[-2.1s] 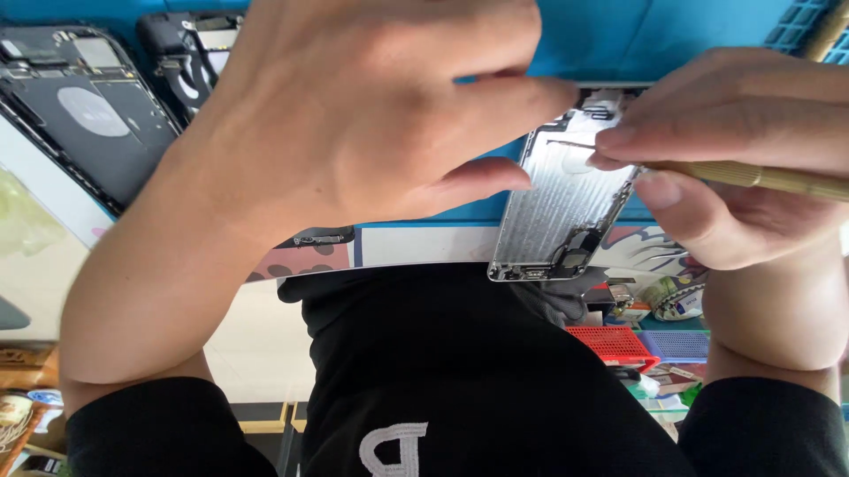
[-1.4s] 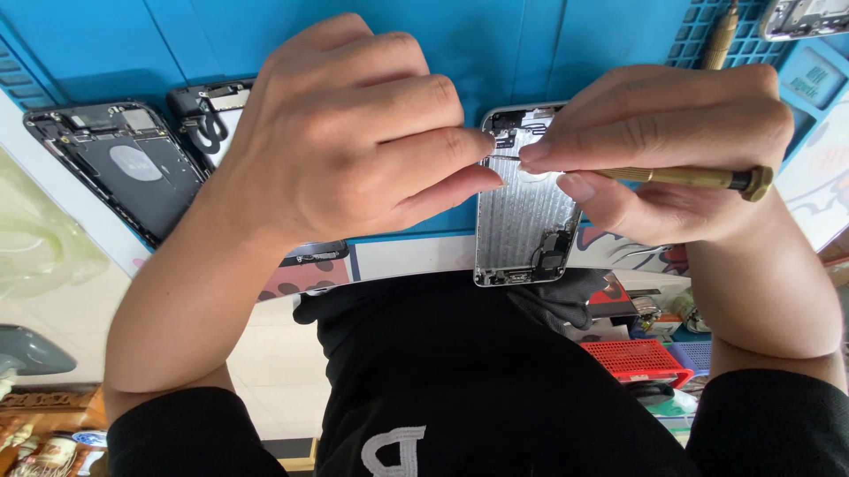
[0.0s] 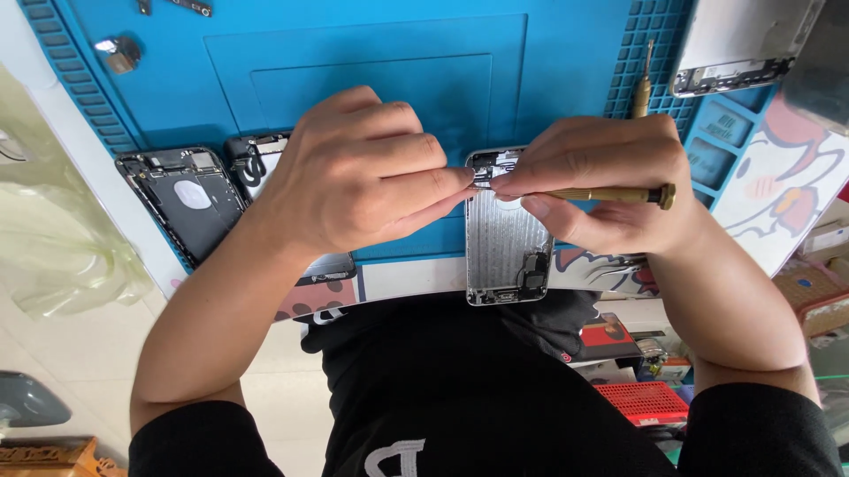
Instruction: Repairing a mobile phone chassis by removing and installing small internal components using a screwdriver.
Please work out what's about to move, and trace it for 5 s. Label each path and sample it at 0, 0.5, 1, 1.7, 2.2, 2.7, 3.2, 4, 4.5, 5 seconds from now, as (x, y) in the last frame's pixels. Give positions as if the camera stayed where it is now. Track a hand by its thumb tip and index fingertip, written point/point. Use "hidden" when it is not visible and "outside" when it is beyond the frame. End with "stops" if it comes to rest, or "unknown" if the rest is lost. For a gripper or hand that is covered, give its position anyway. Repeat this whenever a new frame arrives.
brass precision screwdriver: (584, 193) (578, 193) (581, 189) (561, 186) (557, 189) (551, 199) (552, 195) (535, 203) (529, 209) (496, 201)
left hand: (461, 191)/(440, 188) (464, 191)/(446, 185) (447, 195)/(461, 171) (431, 188)/(456, 174) (430, 187)/(459, 175) (431, 191)/(450, 179) (430, 188)/(453, 176) (431, 198)/(432, 185) (432, 195)/(422, 187) (424, 185)/(445, 173)
right hand: (530, 191)/(511, 179) (525, 195)/(508, 179) (519, 194)/(509, 178) (497, 176)/(499, 169) (490, 179)/(493, 174) (485, 183)/(488, 176) (482, 184)/(492, 174) (468, 201)/(478, 174) (462, 207)/(469, 177) (470, 206)/(509, 189)

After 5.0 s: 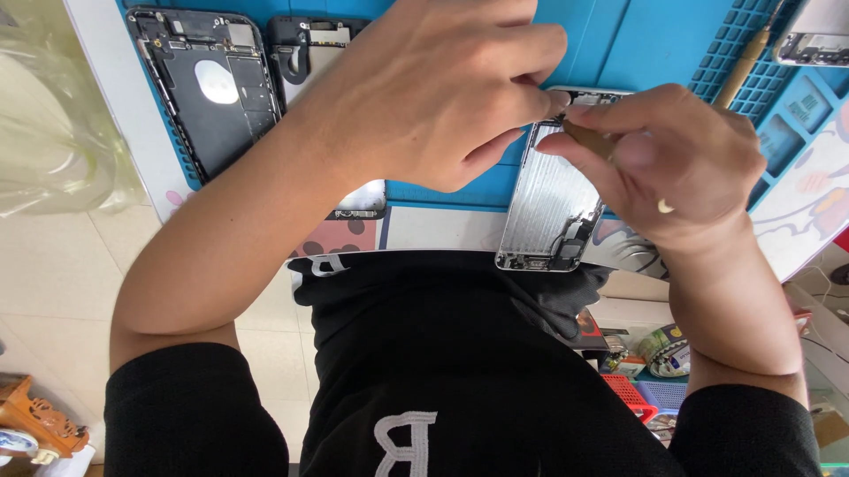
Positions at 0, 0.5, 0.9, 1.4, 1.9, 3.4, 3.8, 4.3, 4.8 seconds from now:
brass precision screwdriver: (600, 144) (605, 141) (598, 111) (582, 116) (598, 125) (625, 27) (629, 15) (616, 15) (612, 16)
left hand: (503, 125)/(533, 112) (507, 122)/(539, 104) (511, 112)/(539, 93) (504, 116)/(539, 89) (502, 107)/(531, 82) outside (469, 54)/(468, 26) (477, 59)/(478, 33) (481, 49)/(475, 44)
right hand: (549, 155)/(643, 120) (605, 169)/(642, 154) (598, 145)/(660, 143) (573, 148)/(663, 151) (592, 135)/(663, 118) (658, 19)/(626, 28) (657, 7)/(620, 16) (662, 14)/(612, 18) (657, 17)/(609, 19)

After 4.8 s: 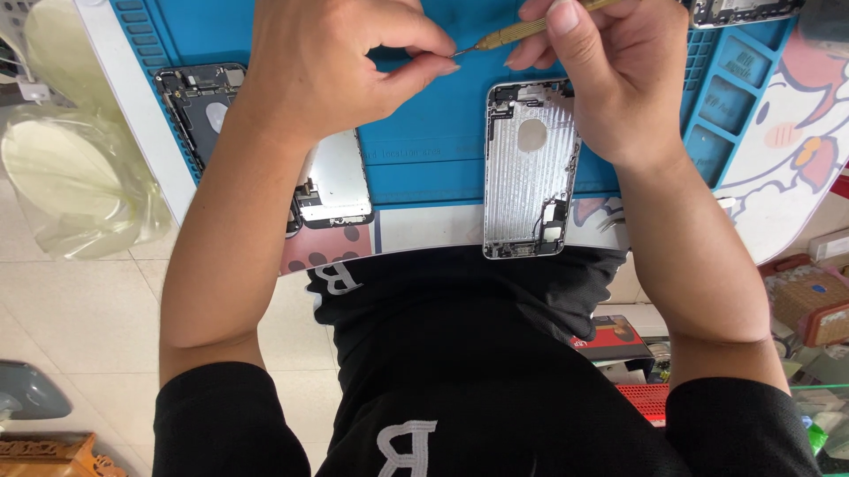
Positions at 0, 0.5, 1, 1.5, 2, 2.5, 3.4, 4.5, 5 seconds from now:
brass precision screwdriver: (539, 25) (533, 24) (526, 25) (590, 41) (664, 60) (630, 79) (621, 105) (564, 91) (564, 83)
left hand: (435, 66)/(428, 63) (435, 66)/(429, 50) (433, 70)/(425, 51) (425, 74)/(434, 39) (438, 100)/(476, 57) (441, 124)/(484, 85) (429, 124)/(475, 88) (436, 98)/(479, 89) (425, 84)/(477, 80)
right hand: (573, 22)/(539, 29) (572, 22)/(539, 22) (572, 26)/(545, 28) (619, 2)/(594, 30) (633, 70)/(605, 63) (588, 92)/(576, 86) (572, 113)/(577, 96) (568, 114)/(603, 95) (570, 109)/(618, 84)

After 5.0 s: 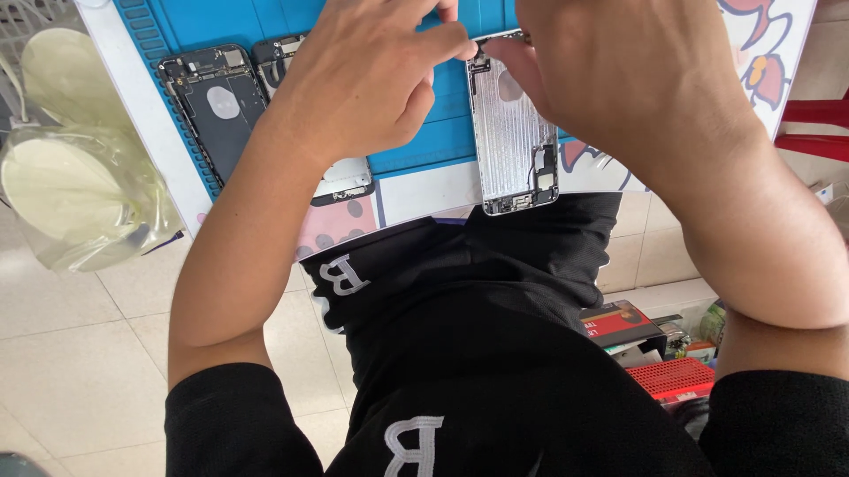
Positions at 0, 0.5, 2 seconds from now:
left hand: (401, 70)/(445, 58) (396, 67)/(445, 55) (422, 59)/(468, 47)
right hand: (525, 60)/(558, 26) (514, 43)/(559, 27) unknown

